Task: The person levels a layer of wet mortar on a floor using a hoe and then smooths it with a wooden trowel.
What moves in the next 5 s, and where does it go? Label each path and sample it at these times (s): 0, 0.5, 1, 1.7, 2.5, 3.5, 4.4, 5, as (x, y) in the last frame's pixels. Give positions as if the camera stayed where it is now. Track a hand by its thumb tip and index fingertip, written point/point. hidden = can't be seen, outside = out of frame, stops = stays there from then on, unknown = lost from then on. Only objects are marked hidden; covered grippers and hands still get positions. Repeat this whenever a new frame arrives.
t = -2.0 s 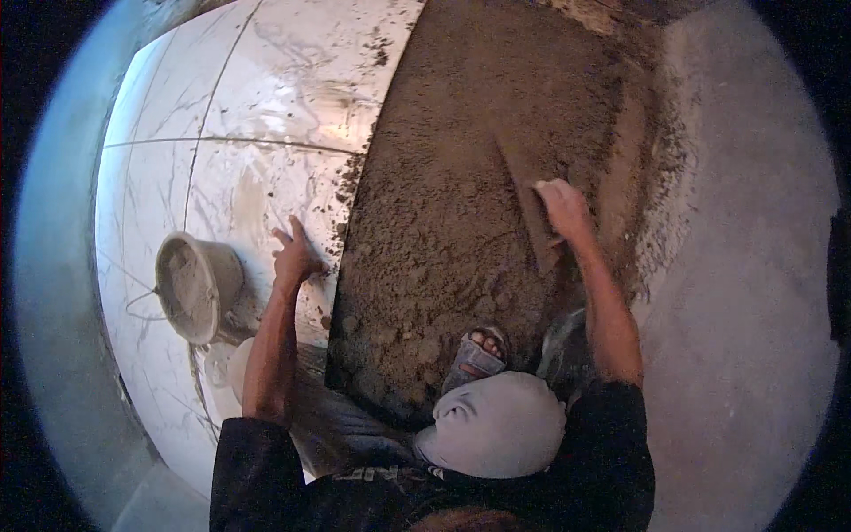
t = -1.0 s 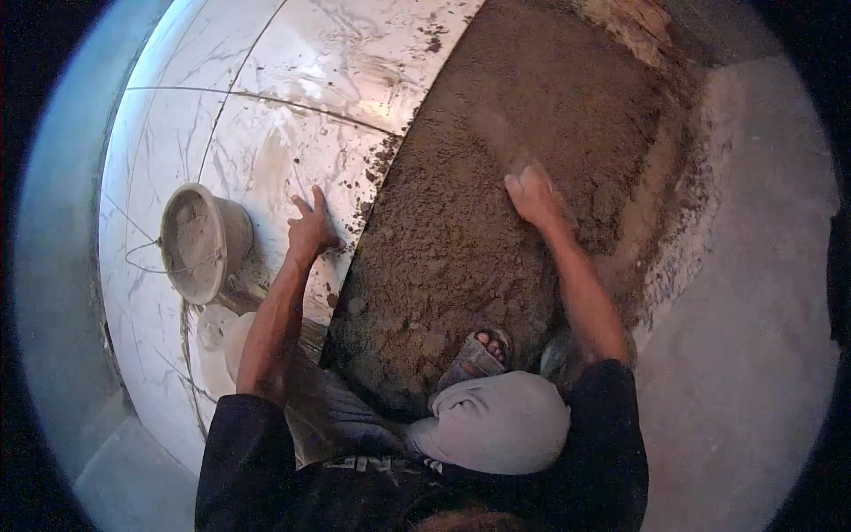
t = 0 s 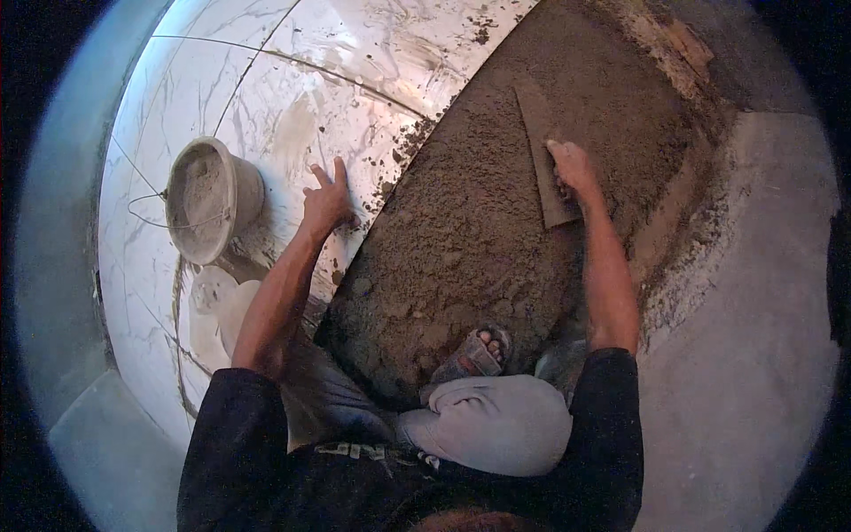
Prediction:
wooden trowel: (547, 157) (580, 190) (624, 232) (651, 198) (669, 159) (677, 184) (638, 231) (522, 229)
left hand: (352, 218)/(335, 157) (352, 213)/(336, 152) (353, 213)/(339, 149) (346, 215)/(335, 150) (368, 188)/(355, 128) (375, 190)/(358, 132) (371, 187)/(358, 130) (381, 181)/(359, 127)
right hand: (544, 142)/(551, 152) (566, 179)/(576, 181) (627, 225)/(630, 233) (659, 185)/(654, 200) (680, 141)/(668, 149) (692, 181)/(680, 191) (647, 231)/(643, 242) (514, 245)/(523, 230)

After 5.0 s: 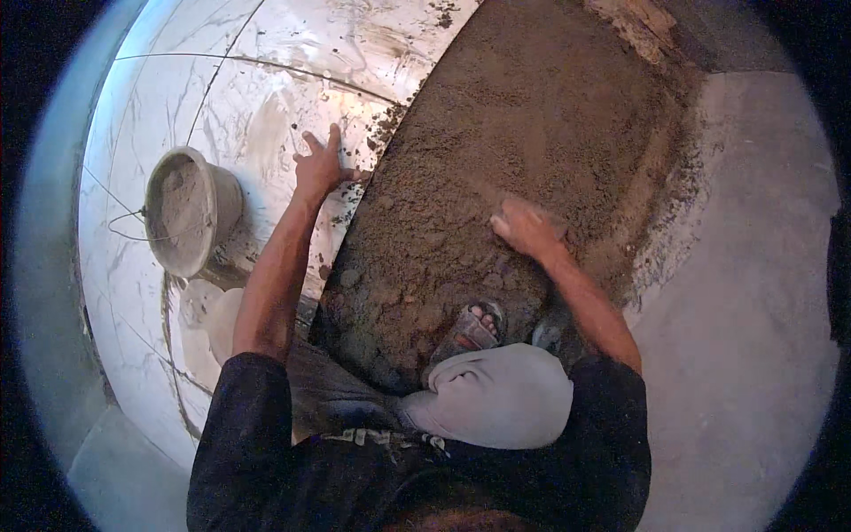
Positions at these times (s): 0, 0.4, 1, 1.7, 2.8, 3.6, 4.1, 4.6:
wooden trowel: (505, 203) (526, 229) (665, 169) (660, 147) (487, 219) (647, 208) (654, 193) (649, 209)
left hand: (360, 172)/(334, 120) (355, 172)/(333, 120) (353, 180)/(332, 124) (345, 182)/(327, 125) (361, 171)/(341, 117) stops
right hand: (499, 220)/(506, 205) (513, 236)/(516, 227) (663, 151)/(665, 158) (674, 141)/(664, 150) (472, 236)/(481, 229) (645, 201)/(645, 204) (668, 189)/(654, 198) (655, 211)/(644, 223)

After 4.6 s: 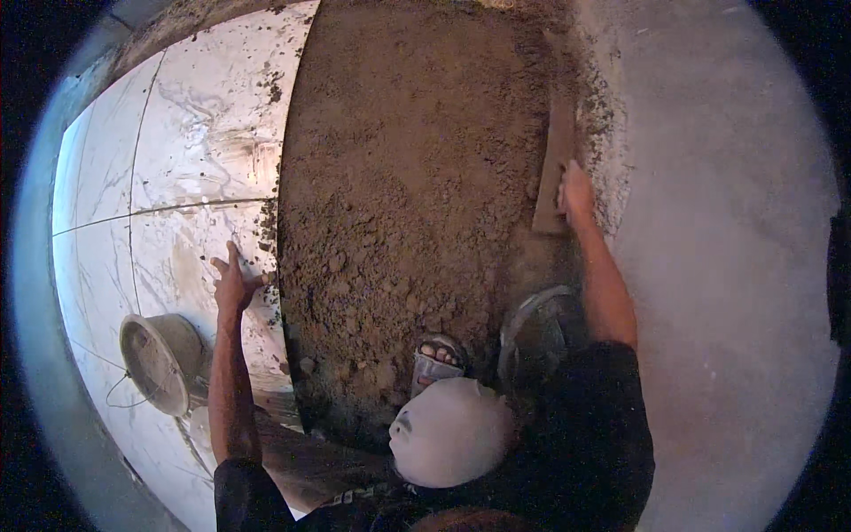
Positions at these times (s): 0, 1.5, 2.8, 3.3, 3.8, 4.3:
wooden trowel: (557, 162) (527, 180) (498, 54) (547, 42) (526, 31) (355, 193)
right hand: (564, 161)/(559, 178) (531, 172)/(526, 187) (500, 40)/(506, 47) (537, 44)/(540, 44) (515, 37)/(516, 33) (359, 193)/(366, 189)

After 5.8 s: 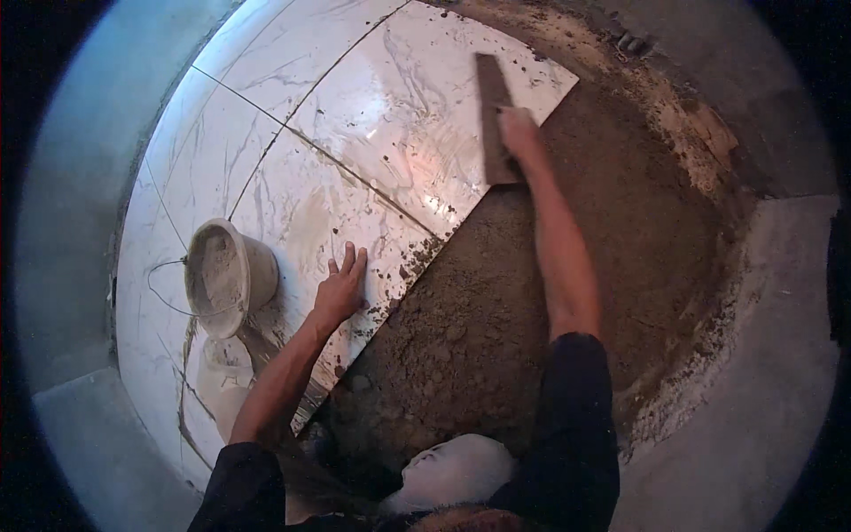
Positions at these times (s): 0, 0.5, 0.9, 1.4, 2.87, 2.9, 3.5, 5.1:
wooden trowel: (496, 120) (587, 129) (567, 134) (476, 313) (413, 410) (413, 410) (413, 410) hidden
left hand: (359, 301)/(361, 247) (355, 295)/(360, 249) (362, 296)/(367, 245) (368, 299)/(370, 243) outside outside outside outside
right hand: (505, 108)/(506, 113) (596, 109)/(596, 116) (572, 123)/(575, 135) (484, 317)/(501, 309) outside outside outside outside

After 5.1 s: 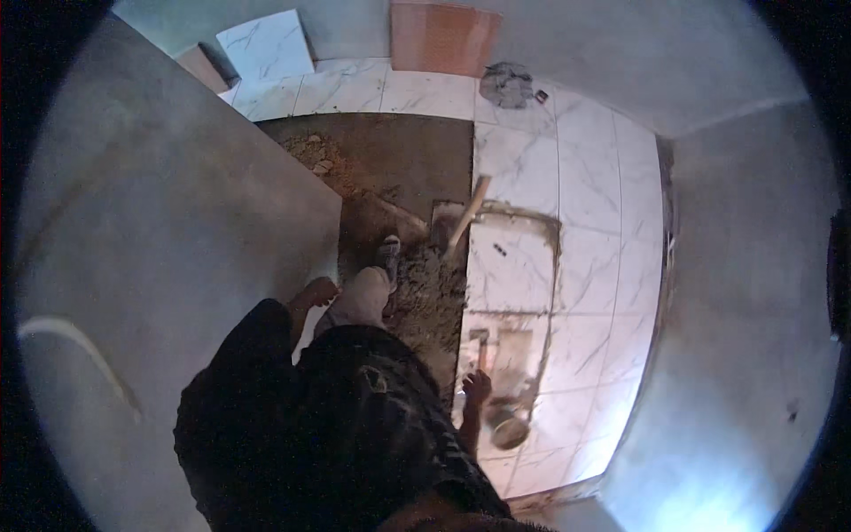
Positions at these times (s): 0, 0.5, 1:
left hand: (332, 291)/(327, 297) (342, 203)/(344, 206) (316, 171)/(324, 174)
right hand: (471, 371)/(466, 368) (474, 340)/(475, 339) (518, 148)/(516, 147)

